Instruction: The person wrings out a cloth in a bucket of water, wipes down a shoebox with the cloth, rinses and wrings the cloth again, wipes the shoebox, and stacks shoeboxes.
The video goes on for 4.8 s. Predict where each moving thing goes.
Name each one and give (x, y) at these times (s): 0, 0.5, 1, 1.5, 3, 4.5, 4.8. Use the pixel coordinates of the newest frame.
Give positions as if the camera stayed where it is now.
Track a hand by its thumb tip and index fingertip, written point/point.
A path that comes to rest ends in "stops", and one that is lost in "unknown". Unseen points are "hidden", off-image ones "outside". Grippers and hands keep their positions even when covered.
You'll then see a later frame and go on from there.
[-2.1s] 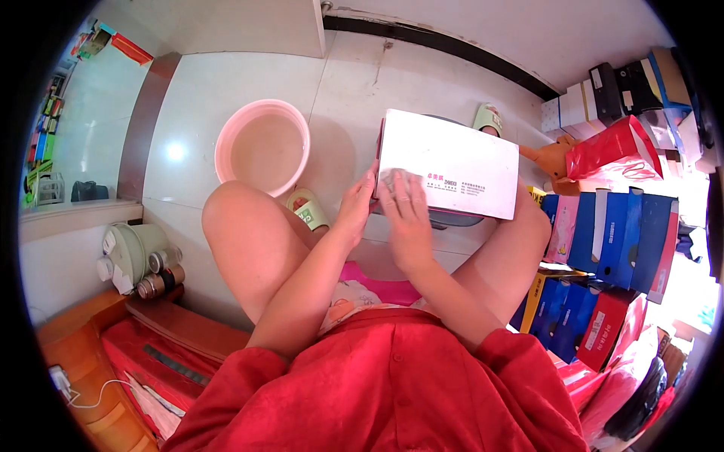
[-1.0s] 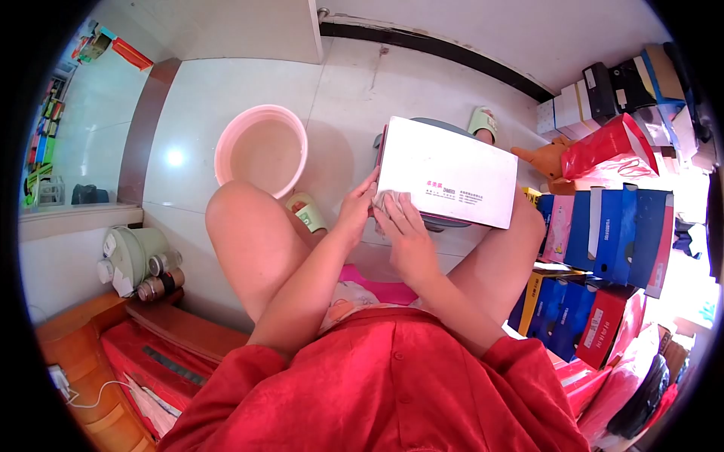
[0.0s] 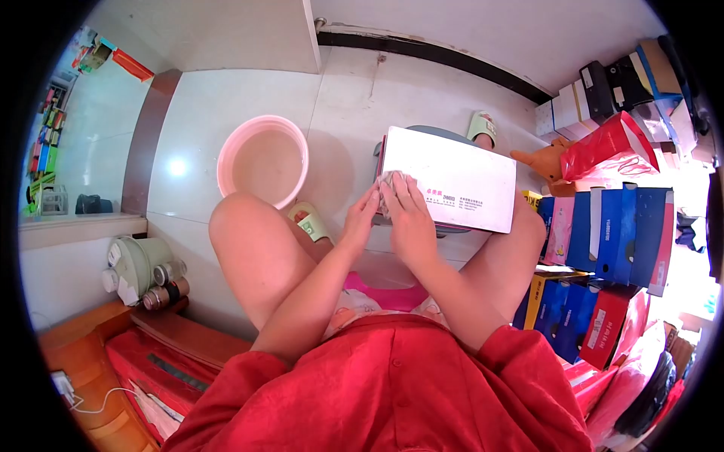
grey cleaning cloth: (395, 188) (398, 195) (399, 166) (401, 180) (400, 162) (428, 173) (428, 145)
left hand: (375, 191)/(378, 184) (377, 189)/(375, 172) (379, 192)/(379, 171) (383, 187)/(379, 163) (383, 186)/(380, 158) (402, 191)/(385, 141) (401, 190)/(385, 138)
right hand: (398, 211)/(386, 182) (402, 222)/(390, 192) (401, 190)/(393, 159) (404, 208)/(394, 177) (397, 186)/(393, 156) (421, 196)/(420, 165) (423, 167)/(423, 134)

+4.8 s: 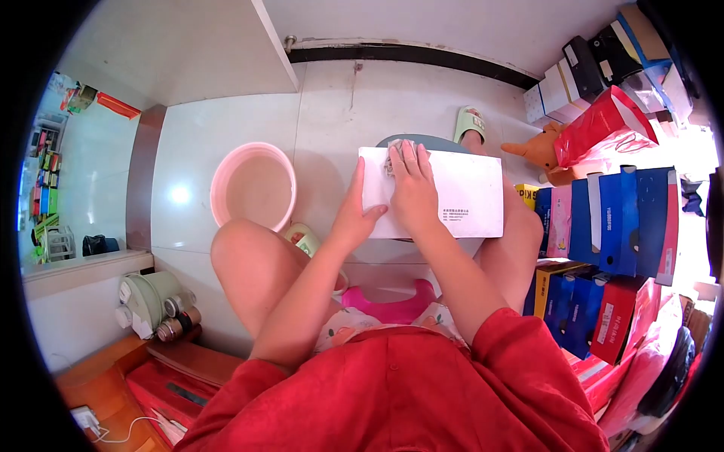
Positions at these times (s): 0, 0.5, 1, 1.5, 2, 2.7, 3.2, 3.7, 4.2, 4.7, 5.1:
grey cleaning cloth: (403, 158) (409, 183) (405, 179) (399, 164) (392, 159) (408, 194) (413, 173) (411, 188) (407, 203) (424, 237) (420, 227)
left hand: (381, 208)/(358, 158) (384, 208)/(360, 159) (382, 208)/(357, 157) (381, 210)/(358, 159) (381, 208)/(353, 156) (387, 242)/(356, 162) (387, 241)/(355, 162) (387, 241)/(357, 161) (387, 241)/(357, 163) (385, 232)/(352, 167) (368, 212)/(361, 193)
right hand: (401, 181)/(396, 148) (410, 207)/(401, 176) (404, 202)/(396, 172) (393, 185)/(389, 154) (397, 186)/(382, 152) (413, 223)/(398, 192) (416, 195)/(404, 166) (417, 211)/(402, 181) (411, 228)/(397, 200) (430, 262)/(419, 236) (421, 255)/(413, 230)

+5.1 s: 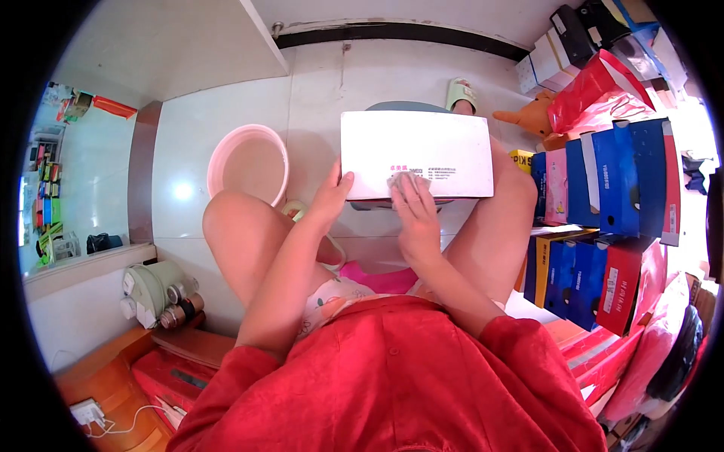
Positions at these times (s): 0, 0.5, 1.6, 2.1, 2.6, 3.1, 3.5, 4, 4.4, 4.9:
grey cleaning cloth: (404, 185) (397, 190) (474, 193) (464, 207) (438, 204) (465, 181) (463, 177) (466, 178) (462, 155) (465, 162)
left hand: (351, 174)/(345, 158) (349, 174)/(344, 154) (392, 198)/(404, 168) (439, 205)/(437, 192) (433, 203)/(434, 197) (401, 197)/(405, 183) (421, 203)/(432, 188) (433, 208)/(443, 182) (431, 210)/(444, 185) (434, 213)/(452, 190)
right hand: (408, 215)/(396, 188) (401, 216)/(391, 193) (475, 218)/(469, 189) (480, 211)/(474, 190) (440, 222)/(451, 195) (458, 199)/(464, 178) (461, 195)/(464, 175) (457, 199)/(467, 178) (458, 165)/(464, 149) (461, 181)/(462, 152)

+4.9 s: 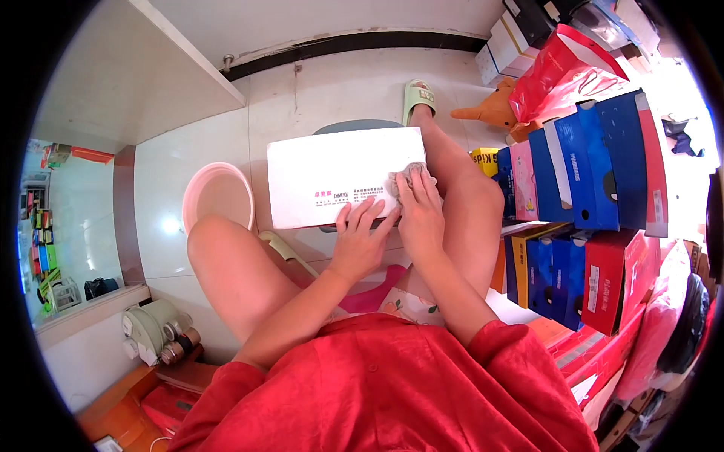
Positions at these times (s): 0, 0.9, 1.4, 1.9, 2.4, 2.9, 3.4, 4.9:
grey cleaning cloth: (408, 181) (403, 135) (406, 160) (359, 140) (367, 154) (309, 160) (379, 144) hidden
left hand: (383, 238)/(396, 213) (376, 242)/(396, 211) (375, 245)/(394, 215) (376, 250)/(391, 223) (374, 248)/(389, 221) (374, 253)/(381, 225) (362, 240)/(372, 219) (335, 223)/(334, 221)
right hand: (406, 201)/(403, 171) (400, 152)/(397, 128) (404, 181)/(400, 153) (365, 156)/(352, 133) (375, 174)/(364, 149) (322, 180)/(301, 164) (379, 160)/(372, 137) (391, 205)/(375, 180)

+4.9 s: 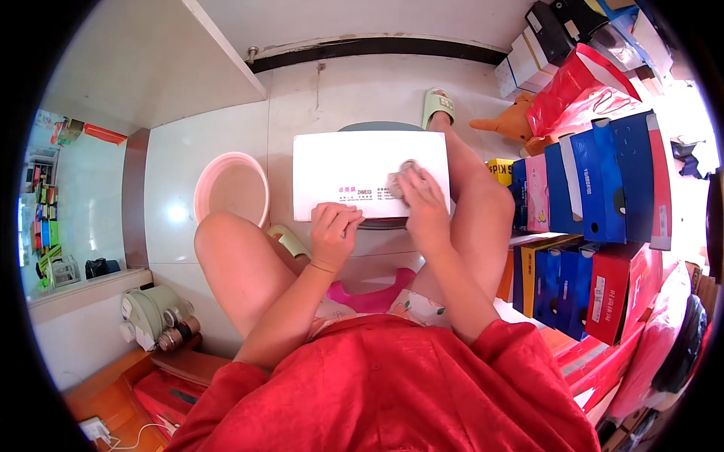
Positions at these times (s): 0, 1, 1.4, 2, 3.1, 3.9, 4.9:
white shoebox with red sides: (370, 175) (366, 178) (380, 174) (379, 169) (383, 144) stops
left hand: (357, 218)/(357, 216) (308, 211)/(287, 188) (306, 216)/(291, 195) (308, 219)/(296, 192) (200, 209)/(204, 204) (250, 221)/(249, 216) (235, 210)/(243, 214)
right hand: (412, 205)/(399, 179) (423, 226)/(422, 198) (421, 181)/(416, 152) (339, 170)/(321, 147) (248, 194)/(241, 192) (252, 204)/(254, 199) (243, 191)/(251, 194)

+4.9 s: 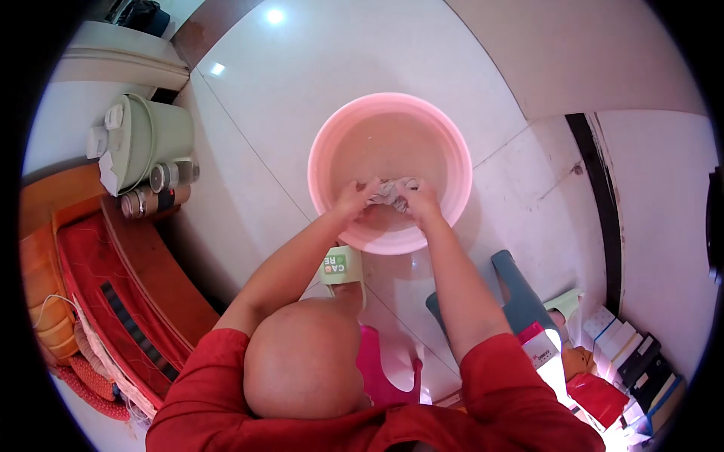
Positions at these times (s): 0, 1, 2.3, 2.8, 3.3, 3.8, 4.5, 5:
grey cleaning cloth: (391, 192) (394, 205) (389, 185) (385, 191) (379, 184) (382, 191) (386, 193) (382, 182)
left hand: (377, 182)/(378, 195) (391, 198)/(400, 206) (365, 185)/(367, 183) (359, 177)/(353, 171) (383, 189)/(379, 196) (365, 200)/(367, 175) (383, 196)/(390, 178) (364, 191)/(366, 179)
right hand: (411, 178)/(410, 186) (412, 185)/(417, 188) (412, 187)/(414, 188) (406, 183)/(410, 185) (393, 195)/(391, 200) (409, 191)/(412, 176) (395, 186)/(398, 188) (419, 192)/(421, 180)

